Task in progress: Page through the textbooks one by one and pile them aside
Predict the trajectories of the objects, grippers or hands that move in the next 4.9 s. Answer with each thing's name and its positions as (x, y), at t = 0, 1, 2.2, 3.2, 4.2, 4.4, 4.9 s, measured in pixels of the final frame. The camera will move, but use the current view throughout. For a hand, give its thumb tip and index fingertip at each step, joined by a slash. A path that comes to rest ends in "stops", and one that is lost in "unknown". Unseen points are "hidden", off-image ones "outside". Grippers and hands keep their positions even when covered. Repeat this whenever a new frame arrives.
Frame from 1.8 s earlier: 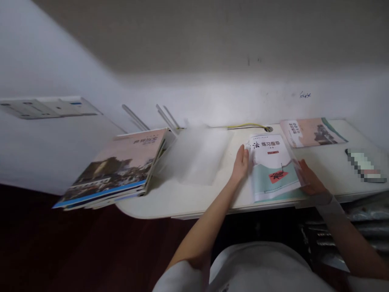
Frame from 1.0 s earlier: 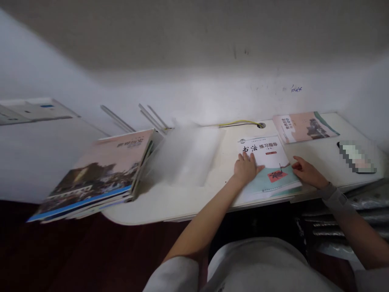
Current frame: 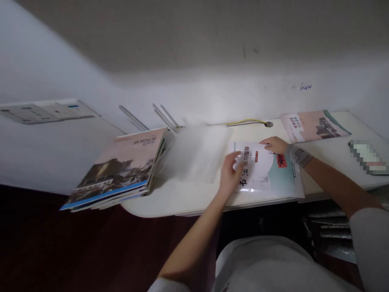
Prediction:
left hand: (241, 162)/(241, 153) (237, 153)/(241, 146) (262, 174)/(255, 161) (245, 171)/(240, 161) (240, 154)/(227, 151) (239, 154)/(225, 151) (232, 148)/(228, 142)
right hand: (266, 148)/(258, 147) (263, 153)/(259, 147) (261, 153)/(260, 145) (281, 172)/(280, 161) (272, 155)/(274, 145) (274, 154)/(274, 145) (273, 151)/(269, 144)

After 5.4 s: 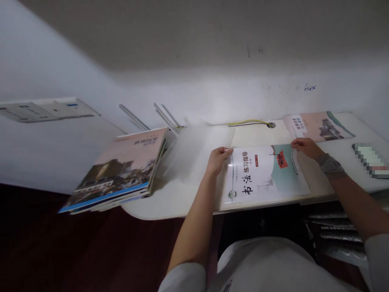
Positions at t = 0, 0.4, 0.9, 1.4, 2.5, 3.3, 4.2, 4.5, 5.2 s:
white and teal calligraphy textbook: (266, 174) (266, 174) (267, 175) (266, 173) (316, 127) stops
clear plastic book cover: (197, 154) (197, 154) (197, 154) (197, 154) (197, 154) (197, 154) (205, 153) (243, 153) (269, 137)
left hand: (233, 150)/(231, 154) (233, 152)/(231, 151) (258, 157)/(257, 149) (249, 151)/(248, 152) (246, 178)/(246, 172) (235, 171)/(237, 165) (220, 165)/(221, 169) (238, 150)/(238, 156) (261, 129)/(259, 136)
right hand: (290, 145)/(290, 147) (286, 144)/(289, 147) (265, 157)/(261, 151) (287, 169)/(287, 174) (336, 134)/(336, 131) (335, 127)/(338, 133) (256, 176)/(252, 171) (268, 156)/(272, 145) (269, 176)/(294, 157)

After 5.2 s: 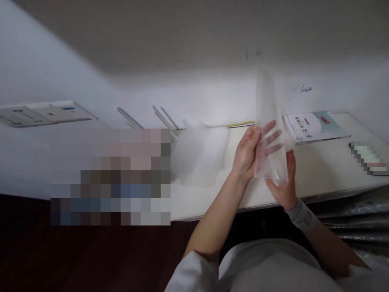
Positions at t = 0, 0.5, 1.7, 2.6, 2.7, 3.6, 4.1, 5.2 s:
pink history textbook with blue stripe: (119, 170) (119, 170) hidden (224, 151) (225, 165) (223, 168) (229, 170) (237, 166)
clear plastic book cover: (270, 134) (264, 158) (237, 170) (237, 170) (237, 170) (237, 170) (237, 170) (284, 154)
left hand: (261, 127)/(260, 135) (204, 172)/(205, 175) unknown
right hand: (269, 175)/(294, 155) (298, 178)/(287, 172) (270, 188)/(271, 175) (269, 188)/(270, 175) (269, 188)/(270, 175) (254, 196)/(252, 181) (264, 171)/(258, 162) (286, 169)/(282, 167)

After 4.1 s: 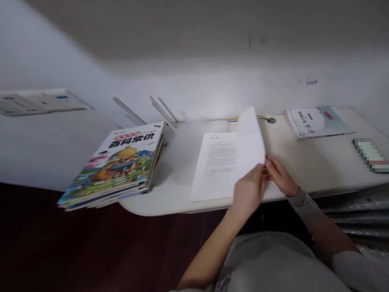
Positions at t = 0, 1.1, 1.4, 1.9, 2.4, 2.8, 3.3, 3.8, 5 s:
pink history textbook with blue stripe: (230, 165) (238, 161) stops
clear plastic book cover: (274, 152) (283, 152) stops
left hand: (259, 178)/(260, 166) (263, 182)/(272, 175) (265, 181)/(273, 174) (264, 181)/(272, 174) (263, 182)/(272, 175) (263, 182)/(272, 175) (263, 182)/(272, 174) (263, 183)/(272, 175) (271, 180)/(282, 169)
right hand: (265, 167)/(259, 158) (287, 165)/(282, 163) (289, 164)/(286, 166) (291, 168)/(291, 164) (288, 175)/(287, 169) (293, 172)/(288, 172) (290, 174)/(298, 163) (296, 163)/(294, 151) (296, 163)/(291, 156)

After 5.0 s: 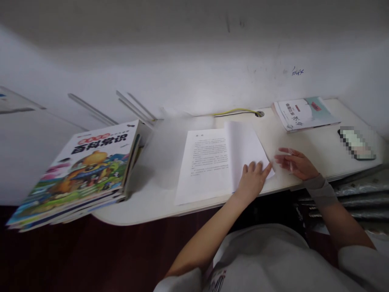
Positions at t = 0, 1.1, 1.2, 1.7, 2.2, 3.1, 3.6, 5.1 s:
pink history textbook with blue stripe: (226, 160) (233, 160) (233, 160) (233, 161) (233, 161) (235, 158) (233, 160) (236, 160)
clear plastic book cover: (272, 148) (275, 146) (275, 146) (274, 147) (278, 148) (281, 145) (279, 146) (288, 148)
left hand: (260, 175)/(271, 163) (274, 177)/(278, 170) (274, 179)/(278, 172) (280, 186)/(281, 176) (271, 162)/(264, 145) (273, 163)/(267, 145) (265, 163)/(258, 147) (253, 147)/(247, 138)
right hand: (284, 156)/(280, 150) (286, 163)/(282, 151) (285, 163)/(281, 152) (278, 166)/(276, 156) (284, 164)/(281, 155) (284, 165)/(283, 155) (282, 167)/(281, 156) (260, 186)/(262, 167)

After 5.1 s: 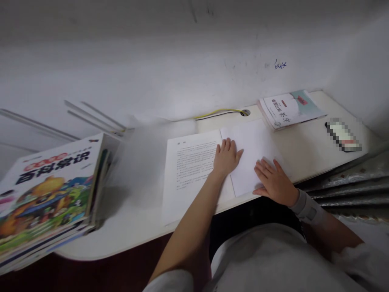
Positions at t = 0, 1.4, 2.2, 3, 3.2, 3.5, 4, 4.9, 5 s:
pink history textbook with blue stripe: (224, 166) (228, 165) (228, 166) (227, 168) (227, 169) (229, 170) (228, 168) (254, 159) (254, 158)
left hand: (241, 150)/(234, 141) (165, 174)/(169, 169) (172, 188)/(177, 171) (170, 197)/(178, 176) (172, 195)/(177, 175) (172, 192)/(177, 170) (160, 178)/(170, 172) (251, 142)/(251, 146) (242, 149)/(241, 145)
right hand: (251, 192)/(252, 170) (245, 174)/(244, 154) (245, 172)/(246, 153) (245, 190)/(243, 170) (249, 193)/(247, 175) (243, 186)/(244, 167) (245, 170)/(246, 153) (282, 132)/(267, 132) (281, 138)/(275, 134)

